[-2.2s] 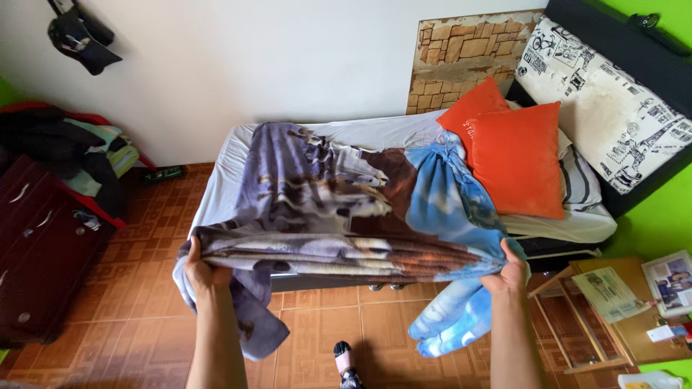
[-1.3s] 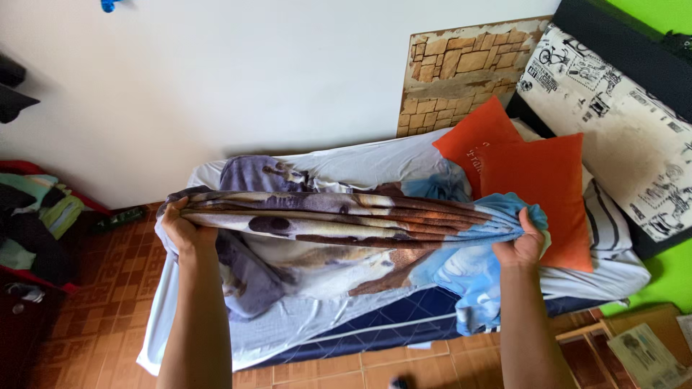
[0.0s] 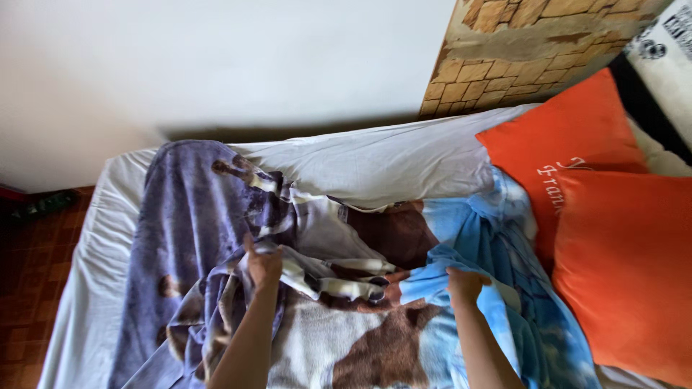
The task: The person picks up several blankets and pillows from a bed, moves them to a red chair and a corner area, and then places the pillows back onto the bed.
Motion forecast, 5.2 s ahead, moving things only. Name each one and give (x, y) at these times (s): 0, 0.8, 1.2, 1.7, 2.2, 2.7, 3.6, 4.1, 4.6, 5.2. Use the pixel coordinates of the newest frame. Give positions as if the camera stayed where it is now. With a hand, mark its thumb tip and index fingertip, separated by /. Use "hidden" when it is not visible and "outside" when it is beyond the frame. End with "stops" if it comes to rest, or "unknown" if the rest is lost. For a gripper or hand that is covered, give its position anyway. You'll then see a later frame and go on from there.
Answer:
purple, brown and blue printed blanket: (341, 281) (357, 266) (358, 275) (356, 289) (325, 349) outside hidden hidden hidden hidden
left hand: (276, 249)/(261, 240) (351, 229)/(341, 204) (347, 236)/(348, 221) (343, 253)/(344, 263) (240, 295)/(258, 289) (45, 357)/(60, 339) unknown
right hand: (447, 265)/(456, 271) (385, 237)/(389, 204) (390, 239)/(393, 223) (417, 267)/(415, 259) (474, 310)/(459, 301) (544, 273)/(527, 262) outside unknown

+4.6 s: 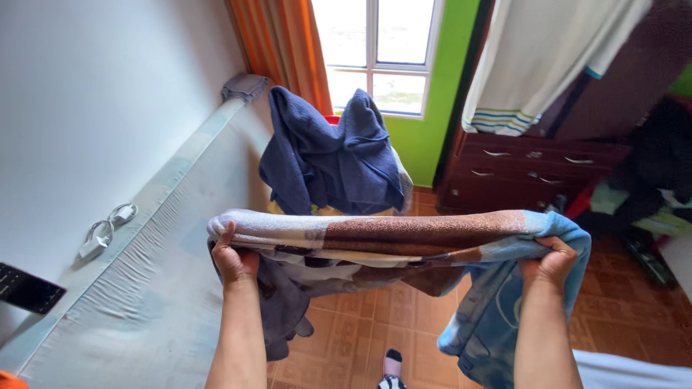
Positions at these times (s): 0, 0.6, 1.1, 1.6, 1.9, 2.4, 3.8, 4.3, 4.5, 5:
purple, brown and blue printed blanket: (389, 254) (333, 126) (306, 78) (319, 131) (319, 124) (319, 124) (319, 124) hidden hidden hidden
left hand: (229, 223)/(233, 214) (202, 100)/(203, 98) (205, 62)/(206, 59) (268, 151)/(271, 158) (270, 143)/(273, 144) (274, 127)/(276, 123) (439, 231)/(458, 237) outside outside outside
right hand: (541, 236)/(546, 220) (449, 100)/(447, 86) (402, 47)/(403, 36) (382, 111)/(379, 118) (375, 121)/(373, 129) (382, 107)/(375, 106) outside outside outside unknown

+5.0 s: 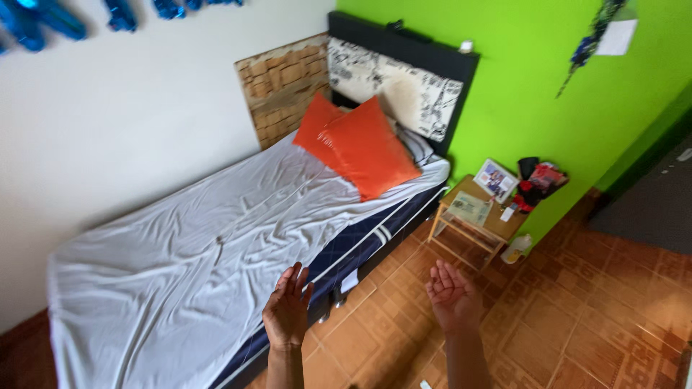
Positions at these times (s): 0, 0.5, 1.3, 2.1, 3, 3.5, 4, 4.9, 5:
orange "Betty Janet" pillow: (368, 149) (368, 149) (368, 149) (368, 149) (365, 144) (364, 146) (334, 134) (342, 142) (343, 140)
left hand: (281, 283)/(291, 269) (320, 208)/(329, 200) (356, 140)/(361, 136) (331, 102)/(336, 99) (351, 108)/(352, 109) (343, 120)/(342, 124) (309, 130)/(309, 133) (329, 129)/(328, 130) (329, 129)/(328, 131)
right hand: (460, 273)/(449, 264) (483, 229)/(473, 222) (473, 146)/(466, 142) (424, 97)/(418, 96) (376, 111)/(376, 115) (358, 107)/(364, 117) (353, 80)/(347, 85) (359, 106)/(354, 116) (358, 104)/(353, 116)

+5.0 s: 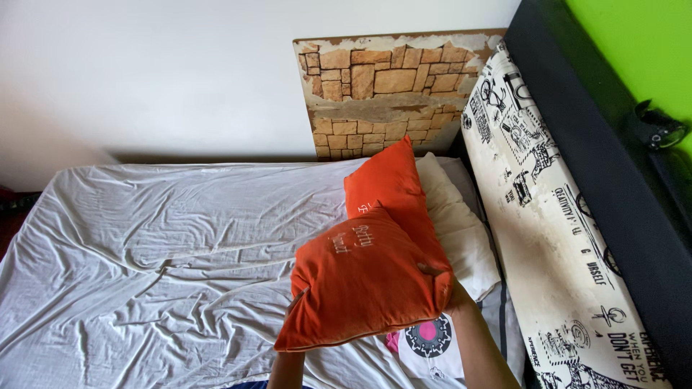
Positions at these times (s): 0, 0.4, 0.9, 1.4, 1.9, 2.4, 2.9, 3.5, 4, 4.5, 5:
orange "Betty Janet" pillow: (365, 281) (336, 275) (262, 334) outside outside outside outside outside outside outside outside
left hand: (312, 291)/(324, 278) (255, 323)/(265, 297) outside/(172, 381) outside outside outside outside outside outside outside outside
right hand: (425, 258)/(402, 268) (422, 270)/(400, 259) (304, 319)/(292, 288) outside outside outside outside outside outside outside outside

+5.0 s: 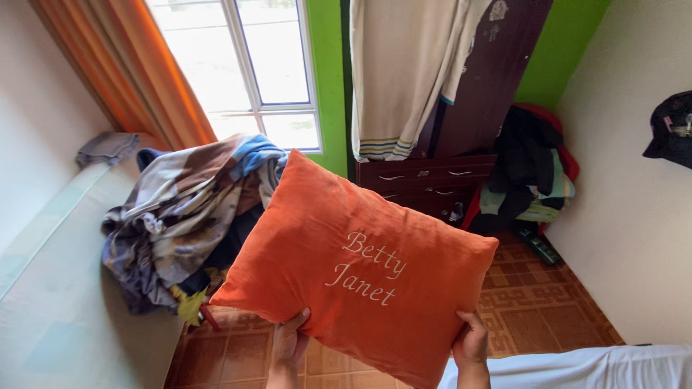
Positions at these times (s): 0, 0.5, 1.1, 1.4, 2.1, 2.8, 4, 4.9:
orange "Betty Janet" pillow: (357, 268) (384, 226) (427, 184) (465, 174) (551, 143) (570, 131) (543, 125) (543, 125)
left hand: (306, 310)/(304, 295) (335, 251)/(336, 241) (378, 194)/(381, 190) (418, 179)/(420, 175) (516, 135)/(515, 137) (544, 121)/(541, 121) (523, 124)/(513, 121) (569, 110)/(569, 110)
right hand: (464, 310)/(456, 292) (474, 273)/(469, 265) (497, 246)/(496, 241) (531, 242)/(531, 238) (603, 207)/(603, 205) (598, 179)/(594, 181) (558, 145)/(557, 153) (622, 133)/(623, 136)

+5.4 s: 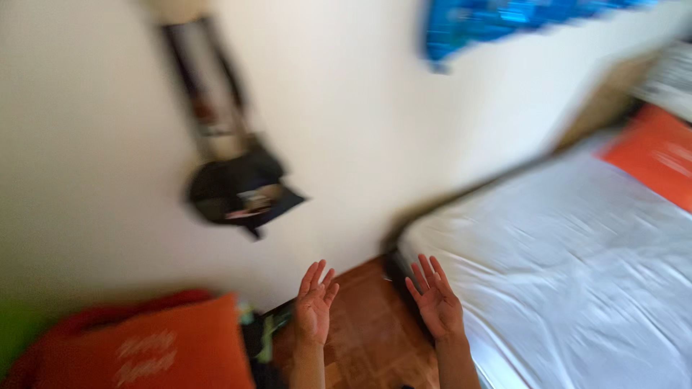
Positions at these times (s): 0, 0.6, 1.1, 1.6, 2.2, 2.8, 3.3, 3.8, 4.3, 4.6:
left hand: (318, 284)/(315, 262) (561, 357)/(559, 324) outside outside outside outside outside outside outside outside
right hand: (437, 276)/(431, 257) outside outside outside outside outside outside outside outside outside

